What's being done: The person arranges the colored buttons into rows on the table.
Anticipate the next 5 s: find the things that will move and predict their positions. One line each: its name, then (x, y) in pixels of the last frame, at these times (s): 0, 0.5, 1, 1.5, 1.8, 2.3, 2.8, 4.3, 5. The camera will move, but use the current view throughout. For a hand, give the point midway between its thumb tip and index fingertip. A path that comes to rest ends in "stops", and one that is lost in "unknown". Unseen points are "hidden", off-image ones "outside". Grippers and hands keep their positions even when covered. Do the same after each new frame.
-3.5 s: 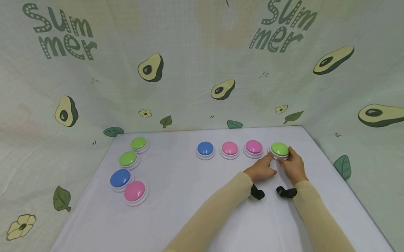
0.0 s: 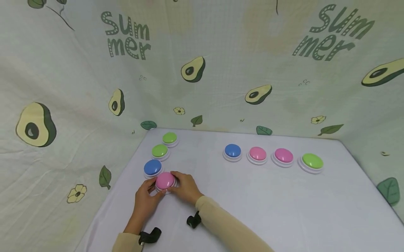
pink push button: (165, 181) (173, 181) (193, 176) (217, 173) (227, 175) (234, 175) stops
left hand: (160, 187) (167, 186) (189, 180) (214, 177) (224, 177) (231, 177) (230, 177) (222, 177) (148, 172)
right hand: (169, 183) (176, 182) (197, 178) (221, 176) (232, 177) (239, 178) (239, 178) (239, 176) (215, 171)

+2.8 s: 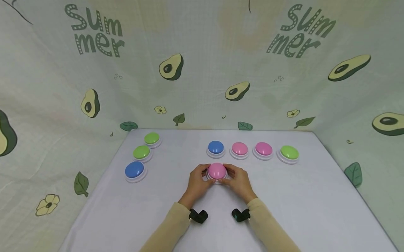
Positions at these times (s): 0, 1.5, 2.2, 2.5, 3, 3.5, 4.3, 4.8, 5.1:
blue push button: (134, 170) (134, 170) (133, 170) (133, 170) (141, 170) (157, 171) (168, 172) stops
left hand: (213, 174) (205, 175) (128, 175) (128, 176) (134, 176) (152, 175) (162, 176) stops
right hand: (222, 174) (221, 173) (198, 169) (184, 175) (176, 178) (173, 177) (173, 174) stops

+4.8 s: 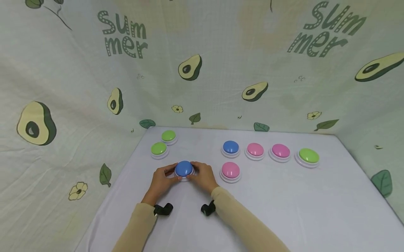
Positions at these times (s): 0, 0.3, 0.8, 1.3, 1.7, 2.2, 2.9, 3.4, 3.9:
blue push button: (184, 169) (185, 169) (193, 168) (215, 163) (231, 163) (250, 165) (263, 170) stops
left hand: (179, 173) (179, 173) (189, 171) (211, 166) (227, 165) (247, 167) (259, 173) (261, 174) (260, 176)
right hand: (189, 171) (189, 171) (199, 170) (222, 166) (237, 166) (257, 169) (270, 174) stops

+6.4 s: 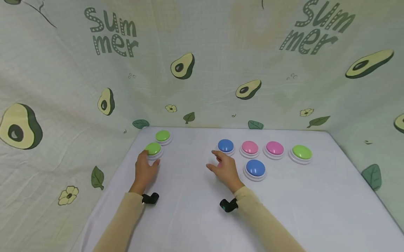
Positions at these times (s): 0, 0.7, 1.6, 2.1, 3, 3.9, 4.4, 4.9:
green push button: (153, 150) (153, 150) (171, 154) (181, 157) (190, 155) (235, 150) (265, 157) (285, 165)
left hand: (151, 157) (149, 152) (167, 157) (178, 160) (185, 158) (230, 153) (261, 161) (282, 175)
right hand: (211, 160) (185, 164) (182, 163) (187, 160) (195, 157) (242, 154) (275, 161) (293, 169)

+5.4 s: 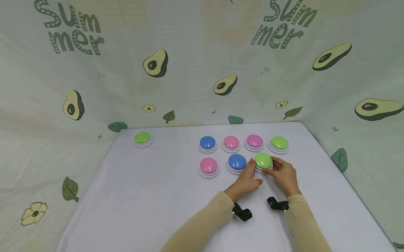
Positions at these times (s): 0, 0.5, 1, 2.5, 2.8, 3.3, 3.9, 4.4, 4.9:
green push button: (143, 138) (143, 138) (143, 138) (143, 138) (143, 138) (140, 138) (145, 140) (158, 146) (167, 151)
left hand: (262, 172) (262, 172) (264, 177) (180, 175) (149, 156) (135, 146) (141, 144) (153, 150) (162, 155)
right hand: (270, 165) (271, 165) (270, 166) (207, 157) (182, 159) (164, 166) (164, 169) (165, 164) (171, 158)

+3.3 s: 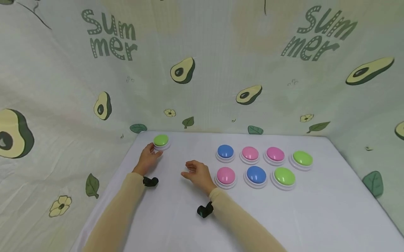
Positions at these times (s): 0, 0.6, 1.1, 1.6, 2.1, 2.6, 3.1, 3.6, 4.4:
green push button: (161, 141) (165, 143) (177, 149) (186, 155) (186, 160) (195, 159) (233, 157) (287, 166) (318, 180)
left hand: (155, 148) (161, 147) (172, 153) (181, 158) (182, 162) (190, 160) (227, 160) (282, 172) (325, 194)
right hand: (183, 171) (183, 174) (185, 168) (190, 163) (190, 164) (199, 162) (240, 161) (296, 170) (328, 184)

